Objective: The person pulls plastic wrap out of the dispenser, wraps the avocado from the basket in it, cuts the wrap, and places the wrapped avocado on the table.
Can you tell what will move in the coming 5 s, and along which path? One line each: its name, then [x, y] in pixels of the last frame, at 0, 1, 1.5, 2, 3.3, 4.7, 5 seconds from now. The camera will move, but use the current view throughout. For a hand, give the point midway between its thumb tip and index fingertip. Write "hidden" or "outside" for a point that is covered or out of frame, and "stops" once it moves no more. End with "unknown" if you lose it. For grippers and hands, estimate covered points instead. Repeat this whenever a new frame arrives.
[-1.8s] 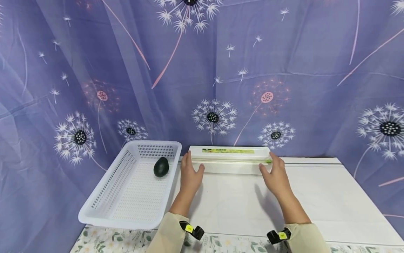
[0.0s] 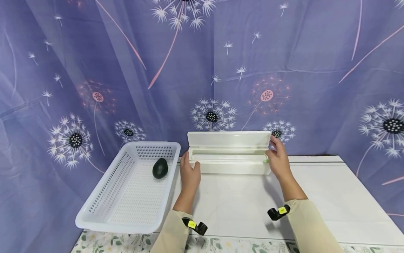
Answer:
left hand: [193, 157] [195, 160] [196, 159] [204, 158] [200, 157] [197, 154] [195, 152]
right hand: [272, 143] [269, 142] [269, 143] [264, 152] [263, 158] [266, 154] [266, 153]

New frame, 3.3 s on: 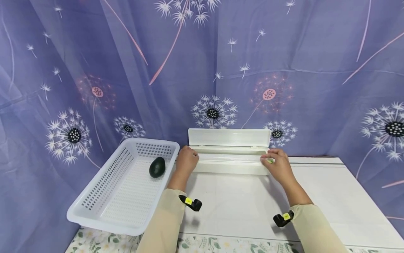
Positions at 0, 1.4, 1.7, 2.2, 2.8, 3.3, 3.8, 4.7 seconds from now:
left hand: [200, 156] [197, 153] [195, 151] [194, 150] [194, 149] [193, 147] [192, 147] [190, 145]
right hand: [264, 159] [266, 155] [267, 154] [269, 154] [270, 153] [272, 152] [273, 151] [275, 148]

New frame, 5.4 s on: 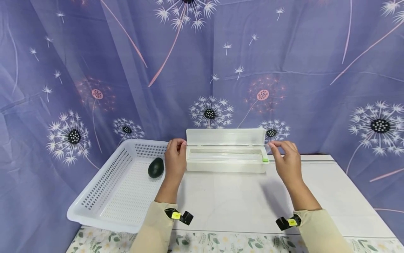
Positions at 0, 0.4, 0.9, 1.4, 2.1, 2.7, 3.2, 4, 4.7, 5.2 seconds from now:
clear plastic wrap sheet: [227, 148] [227, 148] [228, 147] [227, 147] [228, 147] [228, 154] [228, 163] [228, 178] [228, 187] [227, 192]
left hand: [187, 142] [186, 142] [184, 140] [183, 139] [181, 140] [179, 153] [181, 167] [186, 191] [184, 210] [184, 216]
right hand: [273, 144] [274, 143] [276, 141] [278, 140] [281, 141] [283, 156] [284, 169] [279, 195] [276, 211] [273, 217]

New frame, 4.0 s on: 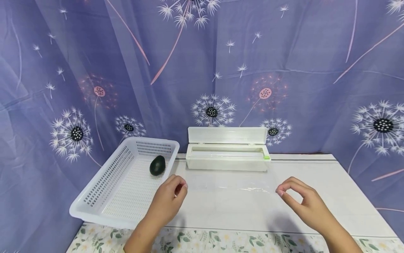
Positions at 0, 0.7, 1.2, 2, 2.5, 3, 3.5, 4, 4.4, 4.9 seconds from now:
clear plastic wrap sheet: [230, 176] [229, 185] [228, 190] stops
left hand: [188, 188] [186, 207] [186, 213] [191, 216] [189, 214] [187, 214] [186, 212] [191, 210] [192, 205] [179, 188]
right hand: [281, 193] [278, 209] [274, 215] [268, 217] [267, 217] [267, 216] stops

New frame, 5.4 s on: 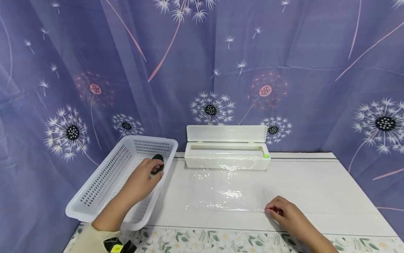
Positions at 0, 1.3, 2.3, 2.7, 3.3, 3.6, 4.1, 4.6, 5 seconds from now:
dark green avocado: [157, 162] [157, 162] [157, 164] [156, 163] [155, 158] [153, 156] [149, 149] [150, 149] [155, 151]
left hand: [164, 167] [153, 159] [159, 161] [159, 161] [158, 157] [157, 154] [152, 148] [152, 148] [158, 150]

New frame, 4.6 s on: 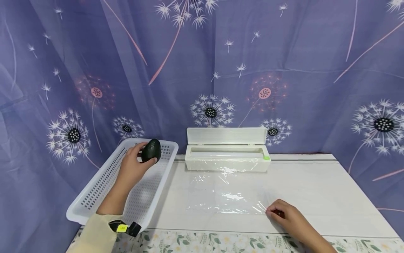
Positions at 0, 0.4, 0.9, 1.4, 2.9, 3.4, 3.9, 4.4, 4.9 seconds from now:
dark green avocado: [151, 151] [156, 153] [168, 158] [184, 167] [208, 182] [217, 183] [223, 184] [226, 181] [227, 180]
left hand: [153, 151] [158, 153] [171, 158] [187, 168] [212, 182] [219, 184] [225, 185] [227, 182] [227, 179]

